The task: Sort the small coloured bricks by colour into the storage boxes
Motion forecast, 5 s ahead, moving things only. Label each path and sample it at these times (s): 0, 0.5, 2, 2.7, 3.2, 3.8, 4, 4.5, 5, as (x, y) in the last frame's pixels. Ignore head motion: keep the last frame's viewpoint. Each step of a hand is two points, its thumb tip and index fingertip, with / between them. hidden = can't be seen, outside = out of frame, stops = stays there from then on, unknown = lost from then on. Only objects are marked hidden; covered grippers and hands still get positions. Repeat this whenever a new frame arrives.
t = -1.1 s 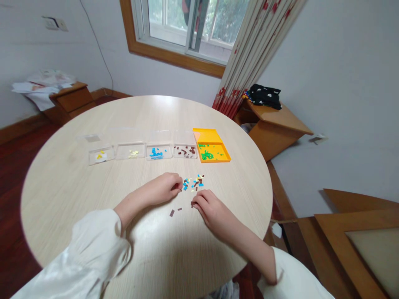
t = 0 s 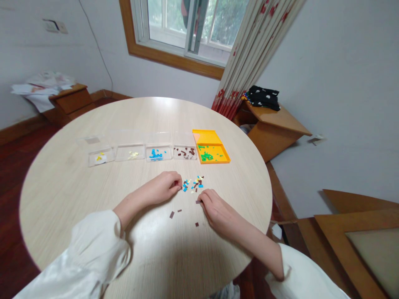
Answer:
bunch of small brown bricks: (198, 201) (197, 156) hidden hidden hidden hidden hidden hidden hidden
left hand: (179, 187)/(179, 192) (179, 176)/(178, 179) (170, 156)/(165, 166) (168, 156)/(165, 166) (168, 156)/(164, 165) (167, 155)/(163, 165) (167, 156)/(163, 164) (173, 159)/(166, 170) (177, 171)/(178, 174)
right hand: (206, 204)/(196, 205) (200, 160)/(195, 160) (192, 163)/(187, 165) (181, 212)/(177, 215) (174, 216)/(170, 224) (173, 218)/(171, 224) (178, 195)/(176, 200) (184, 139)/(182, 139) (187, 192)/(182, 190)

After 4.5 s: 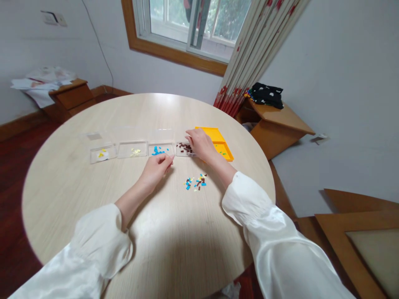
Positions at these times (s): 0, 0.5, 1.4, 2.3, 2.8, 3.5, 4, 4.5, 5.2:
left hand: (175, 157)/(168, 168) (180, 169)/(181, 172) (191, 181)/(191, 177) (156, 149)/(158, 149) (165, 155)/(167, 153) (183, 168)/(183, 167) (177, 167)/(177, 166) (194, 176)/(193, 178) (192, 175)/(187, 179)
right hand: (187, 137)/(184, 136) (190, 190)/(185, 188) (189, 178)/(185, 180) (205, 188)/(203, 185) (206, 176)/(204, 178) (191, 178)/(187, 178) (191, 181)/(188, 183) (193, 171)/(190, 167) (190, 173)/(192, 174)

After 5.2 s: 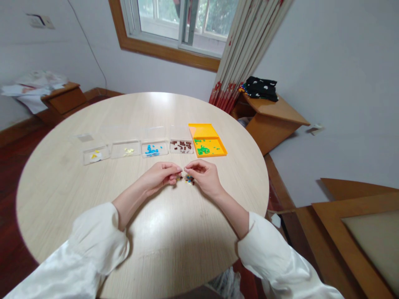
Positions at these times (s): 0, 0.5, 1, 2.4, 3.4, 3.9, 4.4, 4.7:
left hand: (184, 170)/(180, 174) (170, 167)/(166, 166) (169, 172)/(172, 164) (173, 166)/(180, 168) (173, 166)/(177, 166) (177, 171)/(179, 167) (174, 165)/(174, 165) (174, 165)/(182, 169)
right hand: (183, 169)/(185, 170) (183, 177)/(179, 178) (191, 170)/(187, 170) (187, 170)/(186, 173) (188, 178)/(187, 181) (193, 175)/(193, 178) (195, 175)/(195, 179) (189, 169)/(187, 172)

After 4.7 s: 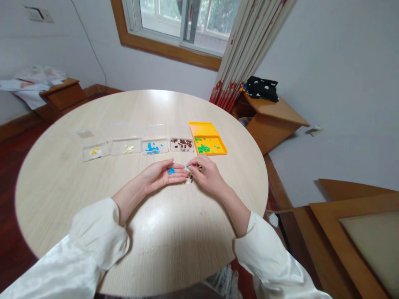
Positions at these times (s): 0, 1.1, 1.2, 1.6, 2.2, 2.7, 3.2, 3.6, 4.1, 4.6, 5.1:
bunch of small blue bricks: (171, 171) (158, 147) (157, 147) hidden hidden hidden hidden hidden hidden hidden hidden
left hand: (174, 163)/(182, 167) (154, 131)/(160, 137) (155, 134)/(160, 140) (189, 171)/(192, 169) (176, 155)/(177, 157) (168, 154)/(170, 153) (181, 175)/(185, 178) (183, 174)/(185, 176) (185, 177)/(186, 181) stops
right hand: (189, 167)/(187, 170) (196, 167)/(195, 172) (197, 165)/(195, 169) (189, 166)/(189, 165) (192, 166)/(190, 167) (193, 181)/(191, 186) (194, 171)/(189, 174) (192, 177)/(188, 181) (198, 169)/(196, 173) stops

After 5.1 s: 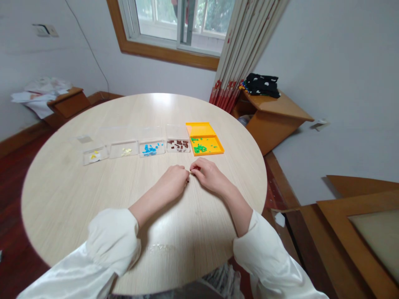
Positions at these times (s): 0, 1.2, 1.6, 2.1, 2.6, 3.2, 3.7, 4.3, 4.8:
left hand: (184, 178)/(185, 184) (188, 184)/(190, 187) (186, 179)/(188, 184) (182, 176)/(184, 180) (177, 149)/(180, 150) (185, 167)/(186, 169) (195, 172)/(196, 174) (194, 175)/(195, 177) (179, 142)/(181, 144)
right hand: (193, 170)/(191, 173) (198, 179)/(194, 176) (196, 180)/(193, 178) (197, 179)/(194, 180) (197, 179)/(195, 182) (178, 135)/(175, 137) (200, 167)/(195, 172) (198, 171)/(196, 174) (186, 141)/(182, 143)

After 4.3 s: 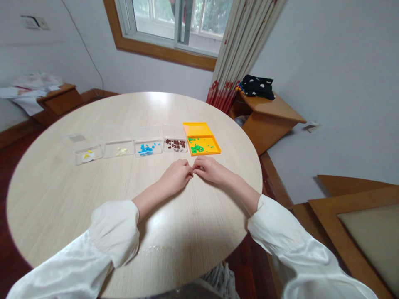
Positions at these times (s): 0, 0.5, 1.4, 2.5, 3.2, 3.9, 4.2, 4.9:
left hand: (191, 175)/(192, 177) (175, 142)/(178, 144) (184, 172)/(186, 175) (149, 156)/(151, 157) (120, 146)/(121, 146) (168, 174)/(170, 175) (166, 172)/(168, 173) (156, 174)/(155, 183)
right hand: (194, 170)/(193, 174) (182, 140)/(179, 143) (192, 169)/(189, 172) (190, 174)/(189, 176) (188, 176)/(185, 180) (194, 178)/(192, 182) (195, 174)/(193, 178) (128, 141)/(124, 147)

